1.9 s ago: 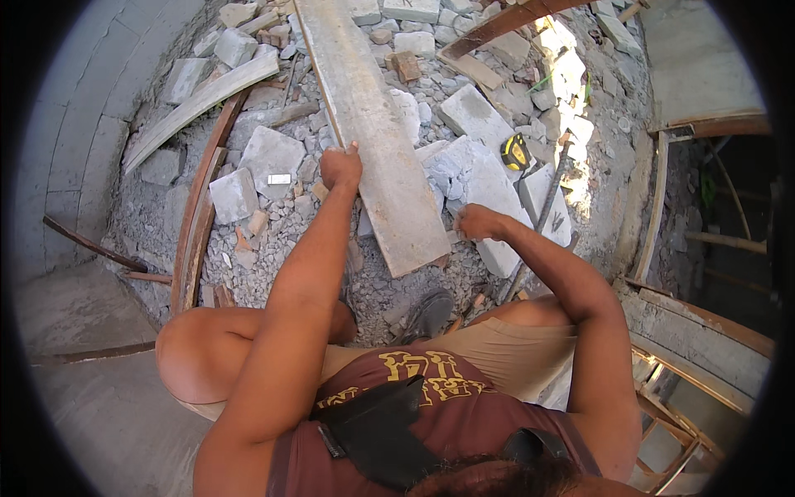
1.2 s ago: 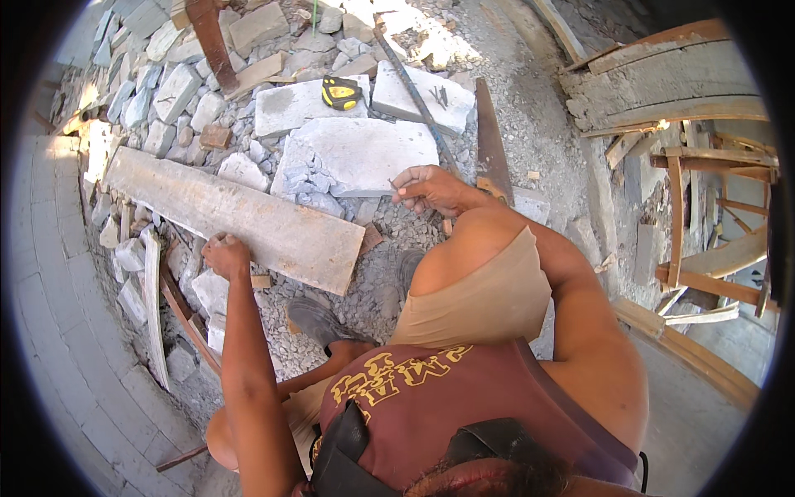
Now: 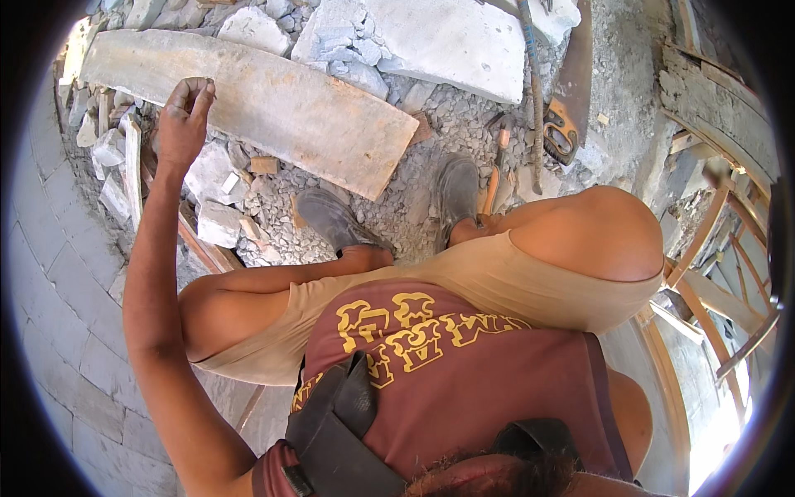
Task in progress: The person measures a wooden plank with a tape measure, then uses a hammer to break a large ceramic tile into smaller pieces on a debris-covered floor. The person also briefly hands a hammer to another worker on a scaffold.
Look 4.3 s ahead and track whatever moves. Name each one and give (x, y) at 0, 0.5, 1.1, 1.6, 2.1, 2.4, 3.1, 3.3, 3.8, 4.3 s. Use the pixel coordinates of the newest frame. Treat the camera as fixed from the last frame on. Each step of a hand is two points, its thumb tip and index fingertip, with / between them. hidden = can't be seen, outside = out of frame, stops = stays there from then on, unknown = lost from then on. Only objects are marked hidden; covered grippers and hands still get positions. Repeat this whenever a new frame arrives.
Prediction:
long grey wooden plank with edge batten: (248, 97) (248, 97) (248, 97) (248, 97) (248, 97) (248, 97) (248, 97) (248, 97) (248, 97) (216, 67)
claw hammer with orange and black handle: (497, 168) (504, 157) (566, 145) (358, 3) (268, 98) (253, 104) (219, 91) (238, 106) (276, 99) (282, 93)
small steel nail: (205, 86) (221, 77) (213, 114) (219, 107) (226, 105) (230, 102) (230, 104) (229, 105) (234, 103) hidden
left hand: (209, 88)/(209, 89) (225, 75)/(224, 77) (220, 110)/(219, 105) (226, 106)/(226, 102) (228, 106)/(226, 99) (233, 106)/(228, 99) (233, 109)/(230, 104) (233, 110)/(230, 104) (237, 109)/(233, 104) (220, 86)/(221, 99)
right hand: (492, 170)/(503, 166) (489, 172)/(498, 166) (621, 202)/(620, 198) (419, 85)/(440, 93) (304, 132)/(331, 119) (286, 131)/(315, 117) (260, 144)/(293, 131) (275, 138)/(308, 128) (304, 125)/(335, 111) (316, 119)/(342, 103)

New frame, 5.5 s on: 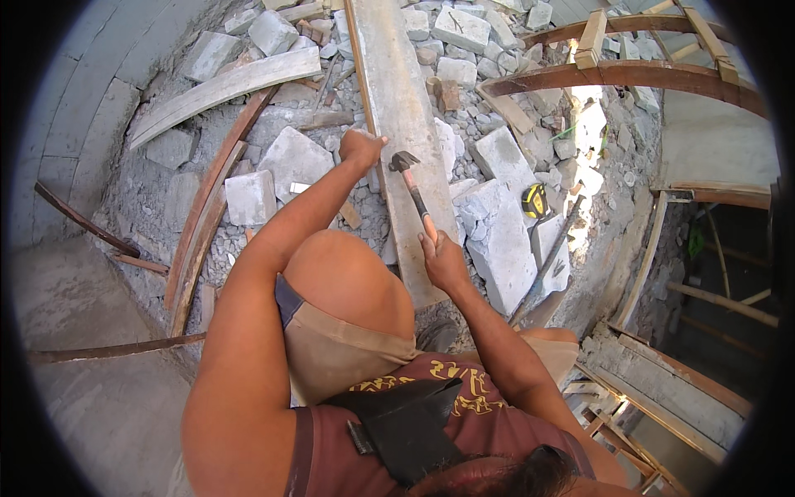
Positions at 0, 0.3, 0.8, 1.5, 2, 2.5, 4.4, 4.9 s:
long grey wooden plank with edge batten: (402, 127) (404, 130) (402, 126) (402, 125) (400, 122) (403, 132) outside (503, 18)
claw hammer with orange and black handle: (416, 196) (573, 223) (416, 199) (420, 195) (414, 197) (510, 191) (507, 207) (507, 207)
left hand: (386, 141)/(376, 149) (385, 142)/(376, 148) (385, 139)/(377, 145) (387, 141)/(377, 147) (385, 141)/(376, 146) (395, 166)/(380, 172) outside outside
right hand: (421, 230)/(432, 242) (497, 220)/(481, 237) (425, 227)/(434, 245) (426, 229)/(432, 243) (419, 233)/(426, 244) (501, 213)/(511, 219) unknown

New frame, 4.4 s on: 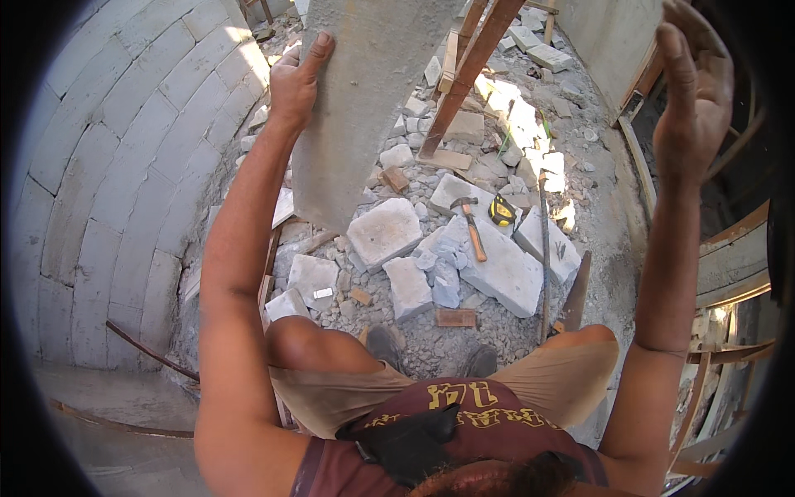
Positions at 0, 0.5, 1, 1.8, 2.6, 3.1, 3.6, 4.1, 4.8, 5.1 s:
long grey wooden plank with edge batten: (373, 43) (342, 117) (359, 229) (370, 246) (376, 236) (375, 238) (367, 236) (371, 244) stops
left hand: (324, 38)/(331, 52) (297, 81)/(322, 85) (332, 192)/(326, 213) (410, 270)/(371, 237) (420, 296)/(409, 261) (428, 350)/(429, 317) (434, 346)/(432, 315) (442, 304)/(437, 289) (412, 312)/(404, 287) (411, 313)/(403, 287)
right hand: (655, 48)/(672, 14) (430, 289)/(450, 249) (420, 314)/(419, 310) (418, 320)/(421, 326) (553, 265)/(560, 268) (558, 256)/(563, 258) (558, 252)/(565, 254) (483, 277)/(481, 269) (559, 247)/(559, 246) (553, 247)/(554, 248)

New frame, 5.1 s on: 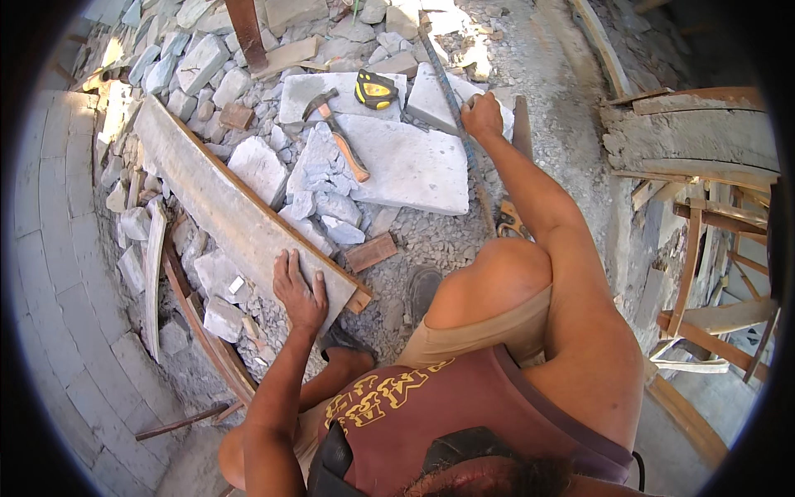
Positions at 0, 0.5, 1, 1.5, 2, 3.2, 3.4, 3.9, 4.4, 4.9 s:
claw hammer with orange and black handle: (340, 138) (340, 138) (340, 138) (340, 138) (346, 123) (377, 277) (380, 272) (382, 196) (359, 244) (345, 278)
small steel nail: hidden hidden (327, 232) (305, 255) (318, 272) (330, 280) (331, 280) hidden hidden hidden
left hand: (317, 275)/(292, 253) (321, 274)/(295, 252) (327, 252)/(325, 240) (309, 261)/(311, 253) (325, 272)/(326, 265) (342, 284)/(343, 275) (343, 282)/(342, 273) (318, 278)/(283, 258) (277, 257)/(293, 272) (251, 275)/(269, 279)
right hand: (469, 106)/(471, 106) (471, 101)/(477, 97) (333, 224)/(334, 216) (324, 232)/(329, 217) (347, 142)/(361, 124) (407, 291)/(425, 273) (406, 286)/(424, 268) (416, 228)/(441, 225) (372, 267)/(373, 261) (359, 311)/(353, 298)

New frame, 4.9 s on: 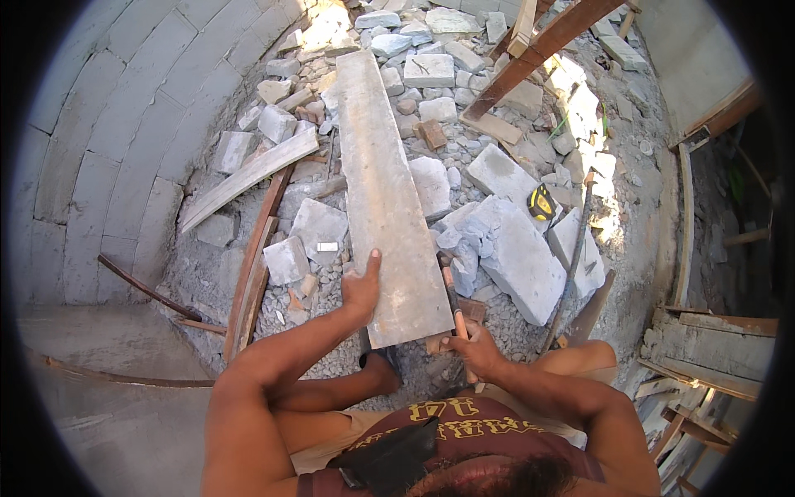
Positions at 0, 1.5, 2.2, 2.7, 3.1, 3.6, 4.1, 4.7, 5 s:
long grey wooden plank with edge batten: (383, 186) (374, 172) stops
claw hammer with orange and black handle: (455, 311) (481, 276) (465, 301) (465, 301) (460, 283) (447, 281) (450, 272) (460, 281) (517, 291)
left hand: (375, 252)/(373, 266) (393, 268)/(389, 295) (391, 269)/(395, 276) (391, 269)/(396, 278) (395, 269)/(401, 283) (405, 268)/(406, 283) stops
right hand: (444, 340)/(441, 329) (463, 281)/(460, 288) (455, 302)/(446, 320) (452, 306)/(448, 322) (455, 312)/(458, 317) (461, 307)/(472, 308) stops

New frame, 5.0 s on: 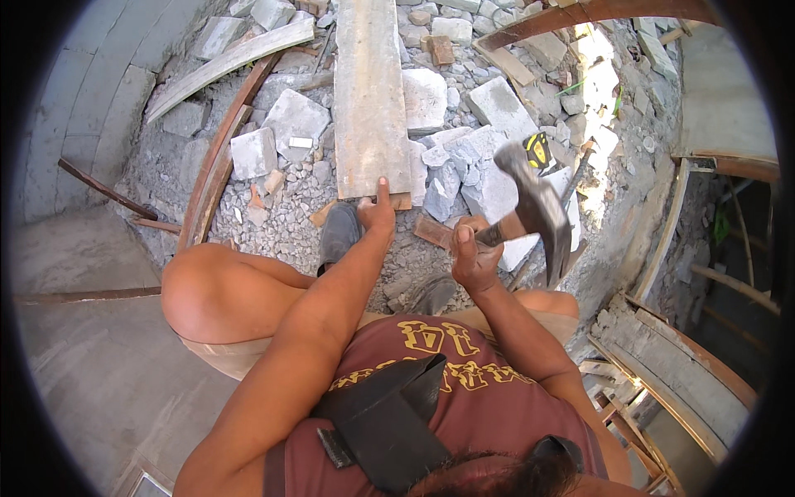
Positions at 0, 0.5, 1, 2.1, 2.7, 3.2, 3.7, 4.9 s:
long grey wooden plank with edge batten: (369, 75) (370, 71) (371, 73) (379, 58) (370, 61) (368, 103) (376, 104) (380, 105)
claw hammer with orange and black handle: (503, 230) (430, 194) (448, 198) (511, 157) (506, 161) stops
left hand: (383, 178)/(379, 193) (385, 177)/(379, 191) (386, 177)/(378, 192) (374, 167)/(303, 157) (358, 134)/(317, 149) (365, 206)/(327, 207) (383, 199)/(332, 195) (394, 171)/(347, 150)
right hand: (442, 227)/(445, 236) (440, 224)/(448, 241) (445, 226)/(449, 232) (500, 174)/(509, 174) (560, 231)/(558, 235) (556, 227)/(553, 231) (561, 224)/(558, 225) (581, 225)/(577, 228)

